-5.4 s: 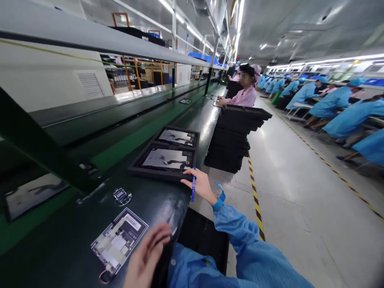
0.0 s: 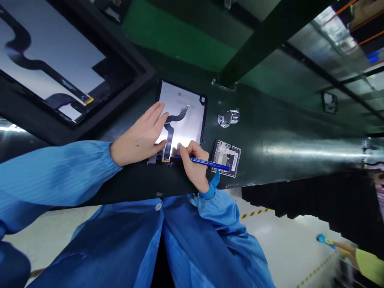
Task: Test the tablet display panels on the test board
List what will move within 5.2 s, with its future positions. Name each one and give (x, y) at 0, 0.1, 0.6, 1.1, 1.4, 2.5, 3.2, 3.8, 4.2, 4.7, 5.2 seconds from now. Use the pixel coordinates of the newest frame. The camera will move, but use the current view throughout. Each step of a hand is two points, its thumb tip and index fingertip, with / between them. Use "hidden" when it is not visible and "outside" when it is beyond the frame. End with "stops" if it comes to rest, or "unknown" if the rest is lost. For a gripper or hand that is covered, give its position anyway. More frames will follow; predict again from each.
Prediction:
tablet display panel with flex cable: (178, 126) (178, 124) (178, 122) (175, 135) (180, 137) (187, 139) (187, 135) (181, 132) stops
blue pen: (205, 162) (204, 163) (202, 164) (211, 133) (225, 140) (224, 175) (225, 168) (227, 161) stops
left hand: (165, 141)/(169, 115) (165, 141)/(170, 115) (167, 140)/(174, 115) (164, 148)/(171, 129) (194, 130)/(194, 134) (208, 149)/(204, 148) (208, 152)/(209, 151) (204, 150)/(203, 150) stops
right hand: (179, 144)/(189, 158) (179, 146)/(189, 159) (179, 148)/(187, 160) (195, 124)/(195, 117) (198, 127)/(205, 125) (212, 157)/(209, 157) (213, 151)/(210, 155) (223, 147)/(217, 144) (221, 147)/(216, 145) (221, 148)/(217, 145) (217, 150)/(217, 144)

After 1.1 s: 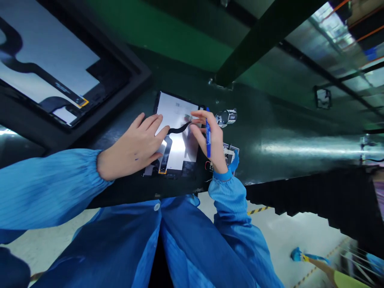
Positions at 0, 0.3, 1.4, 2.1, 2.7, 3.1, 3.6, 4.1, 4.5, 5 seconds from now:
tablet display panel with flex cable: (173, 136) (177, 138) (184, 140) (184, 136) (178, 133) (178, 133) (177, 134) (177, 133) (176, 134) (183, 138)
blue pen: (208, 134) (222, 141) (222, 175) (223, 168) (226, 161) (225, 161) (225, 161) (224, 160) (222, 158) (218, 168)
test circuit board: (227, 158) (227, 158) (227, 158) (227, 158) (222, 157) (221, 157) (221, 157) (220, 157) (219, 156) (222, 157)
left hand: (161, 150)/(169, 130) (190, 131)/(191, 134) (205, 150)/(201, 149) (206, 153)/(207, 152) (202, 151)/(201, 150) (201, 151)/(200, 151) (202, 152)/(199, 151) (202, 152)/(200, 151) (201, 151)/(200, 151) (179, 149)/(178, 119)
right hand: (192, 125)/(193, 118) (195, 129)/(202, 126) (210, 157)/(207, 158) (211, 151)/(207, 155) (221, 147)/(215, 144) (218, 147)/(214, 145) (219, 148)/(215, 145) (215, 150)/(215, 145) (209, 151)/(213, 143) (200, 165)/(205, 147)

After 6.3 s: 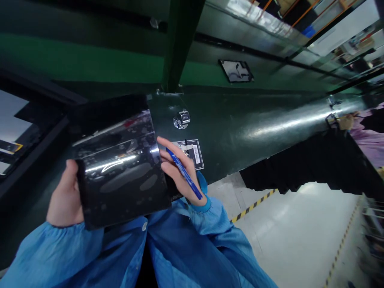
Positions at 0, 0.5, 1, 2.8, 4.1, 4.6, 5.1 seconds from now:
tablet display panel with flex cable: (119, 160) (124, 161) (127, 161) (138, 163) (143, 166) (149, 160) (137, 167)
blue pen: (184, 174) (199, 156) (202, 165) (201, 176) (175, 118) (173, 115) (184, 113)
clear protective film: (119, 160) (123, 161) (127, 161) (138, 163) (65, 108) (84, 101) (102, 114)
right hand: (162, 161)/(158, 136) (191, 146)/(189, 151) (182, 148)/(183, 135) (178, 175)/(182, 174) (163, 103)/(153, 96) (165, 100)/(154, 100) (179, 94)/(161, 99)

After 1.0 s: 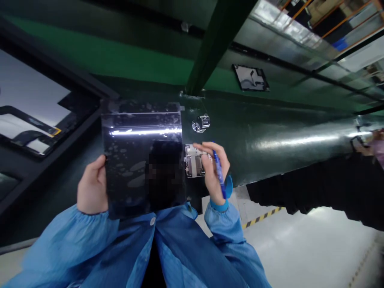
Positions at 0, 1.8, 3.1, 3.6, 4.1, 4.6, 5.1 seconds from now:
tablet display panel with flex cable: (144, 158) (155, 162) (159, 165) (164, 160) (153, 165) (151, 159) (142, 160)
blue pen: (220, 174) (226, 187) (197, 123) (194, 120) (206, 120) (159, 169) (221, 164)
clear protective film: (144, 158) (155, 162) (101, 103) (117, 97) (131, 112) (147, 160) (142, 160)
left hand: (107, 159)/(109, 150) (114, 165)/(118, 165) unknown
right hand: (202, 154)/(204, 141) (203, 183)/(203, 181) (189, 108)/(178, 99) (190, 105)/(177, 103) (205, 101)/(185, 104) (140, 192)/(131, 156) (210, 150)/(202, 143)

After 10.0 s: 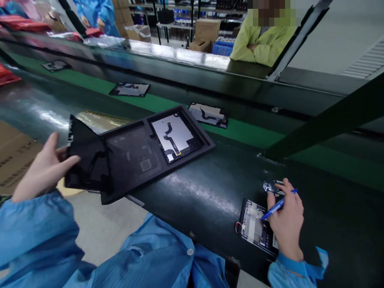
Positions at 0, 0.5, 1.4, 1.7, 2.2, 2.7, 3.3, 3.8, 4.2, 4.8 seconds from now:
tablet display panel with flex cable: hidden hidden (213, 184) (213, 183) (217, 196) (215, 198) (222, 197) (220, 194) (219, 193) (221, 196)
blue pen: (278, 206) (287, 224) (229, 237) (222, 233) (265, 241) (264, 242) (270, 232) (261, 237) (259, 237) (271, 242)
test circuit board: (259, 228) (259, 228) (259, 228) (259, 228) (259, 228) (259, 228) (254, 226) (250, 228) (252, 229) (263, 234)
right hand: (270, 194)/(272, 185) (279, 208)/(280, 201) (205, 206)/(212, 221) (204, 208)/(210, 222) (243, 212)/(250, 218) (249, 213)/(245, 212) (255, 217)/(258, 210) (255, 221)/(257, 213) (252, 221)/(256, 213) (252, 221)/(267, 212)

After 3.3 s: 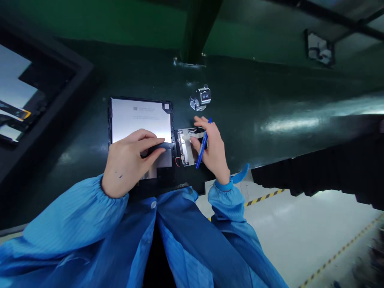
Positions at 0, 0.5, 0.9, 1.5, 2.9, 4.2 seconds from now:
tablet display panel with flex cable: (142, 140) (142, 136) (142, 136) (143, 139) (138, 148) (139, 144)
blue pen: (203, 144) (199, 152) (198, 152) (205, 152) (209, 158) (214, 167)
left hand: (162, 146)/(166, 141) (169, 148)/(171, 146) (171, 148)/(171, 147) (160, 151)/(155, 136) (100, 143)/(105, 138) (96, 145)/(114, 142)
right hand: (188, 139)/(190, 130) (191, 142)/(193, 132) (189, 143)/(192, 134) (186, 145)/(198, 127) (191, 139)/(191, 121) (199, 148)/(199, 147)

